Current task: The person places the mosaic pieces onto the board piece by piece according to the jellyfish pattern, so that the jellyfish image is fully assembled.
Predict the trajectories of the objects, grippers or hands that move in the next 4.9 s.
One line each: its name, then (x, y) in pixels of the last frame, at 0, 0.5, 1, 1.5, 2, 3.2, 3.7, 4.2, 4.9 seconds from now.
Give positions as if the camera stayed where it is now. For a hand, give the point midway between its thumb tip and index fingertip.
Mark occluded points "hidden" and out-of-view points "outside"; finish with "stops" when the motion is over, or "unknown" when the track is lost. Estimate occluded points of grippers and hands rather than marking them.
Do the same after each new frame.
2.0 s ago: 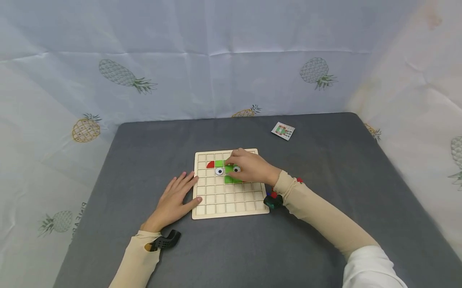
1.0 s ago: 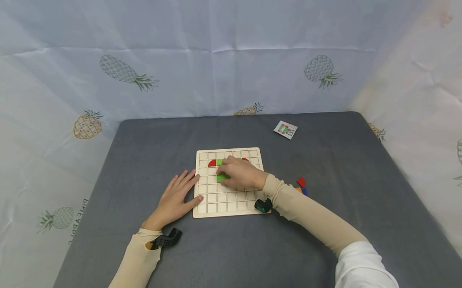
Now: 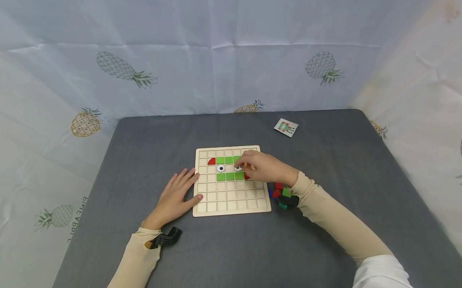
orange square tile: (299, 190) (299, 190) (299, 190) (298, 190) (297, 187) (232, 157) (212, 164) (209, 170) (209, 170)
right hand: (240, 169) (265, 169) (283, 178) (296, 192) (295, 191) (233, 164) (212, 169) (210, 173) (213, 176)

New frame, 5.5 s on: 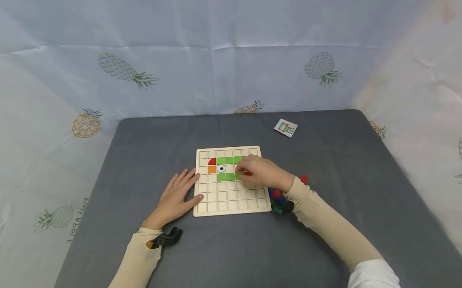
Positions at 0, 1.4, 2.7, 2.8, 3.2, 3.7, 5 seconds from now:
red quarter-circle tile: hidden (276, 180) (273, 176) (271, 173) (247, 168) (216, 172) (211, 176)
right hand: (238, 177) (274, 185) (273, 179) (270, 177) (246, 173) (215, 176) (213, 181)

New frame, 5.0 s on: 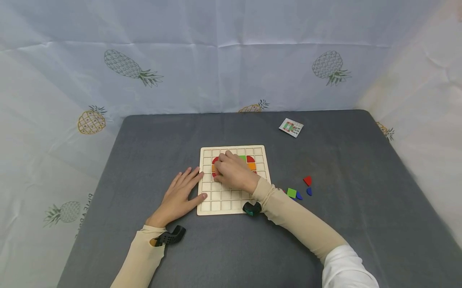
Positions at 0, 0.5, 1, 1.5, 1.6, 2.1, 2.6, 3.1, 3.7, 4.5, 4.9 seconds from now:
green square tile: (292, 193) (292, 193) (292, 193) (292, 193) (292, 193) (292, 193) (289, 186) (273, 165) (244, 167) (236, 183) (236, 186)
right hand: (217, 180) (226, 175) (255, 171) (281, 175) (285, 176) (292, 191) (289, 188) (275, 169) (245, 167) (234, 183) (233, 185)

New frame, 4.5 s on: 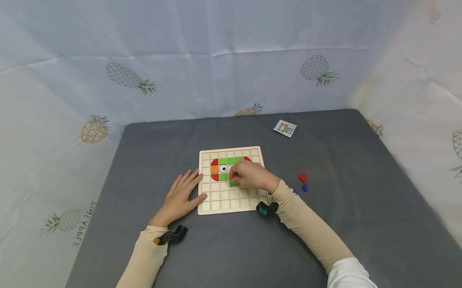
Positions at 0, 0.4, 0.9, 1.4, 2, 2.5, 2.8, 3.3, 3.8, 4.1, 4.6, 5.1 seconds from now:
red quarter-circle tile: (303, 177) (303, 177) (303, 177) (303, 177) (303, 177) (303, 177) (303, 177) (303, 177) (303, 175) (300, 174) (292, 164) (273, 158)
right hand: (231, 182) (230, 185) (230, 184) (232, 184) (231, 177) (247, 162) (268, 160) (302, 167) (303, 177) (300, 176) (291, 165) (271, 161)

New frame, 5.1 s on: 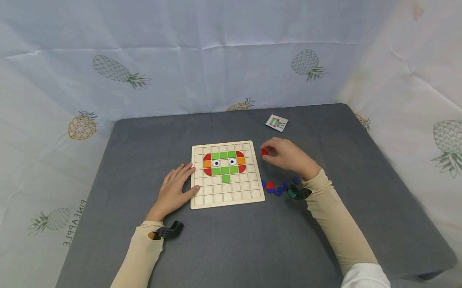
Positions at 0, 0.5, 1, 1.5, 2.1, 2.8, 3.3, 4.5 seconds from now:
red quarter-circle tile: (264, 152) (244, 156) (236, 168) (234, 175) stops
red quarter-circle tile: (270, 186) (270, 186) (270, 186) (270, 186) (270, 186) (270, 186) (270, 186) (264, 164)
right hand: (263, 155) (242, 160) (233, 173) (232, 179) (232, 181) (232, 183) (252, 172) (263, 161)

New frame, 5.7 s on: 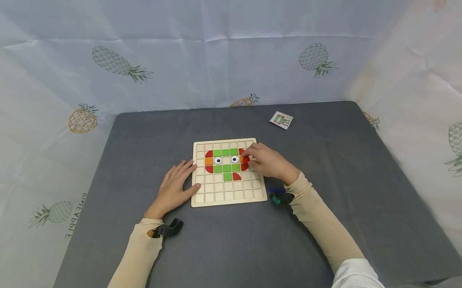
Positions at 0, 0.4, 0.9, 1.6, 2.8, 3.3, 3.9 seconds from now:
red quarter-circle tile: (245, 160) (229, 165) (219, 176) stops
right hand: (245, 162) (228, 169) (217, 179) (216, 180) (234, 159) (261, 157) (229, 177)

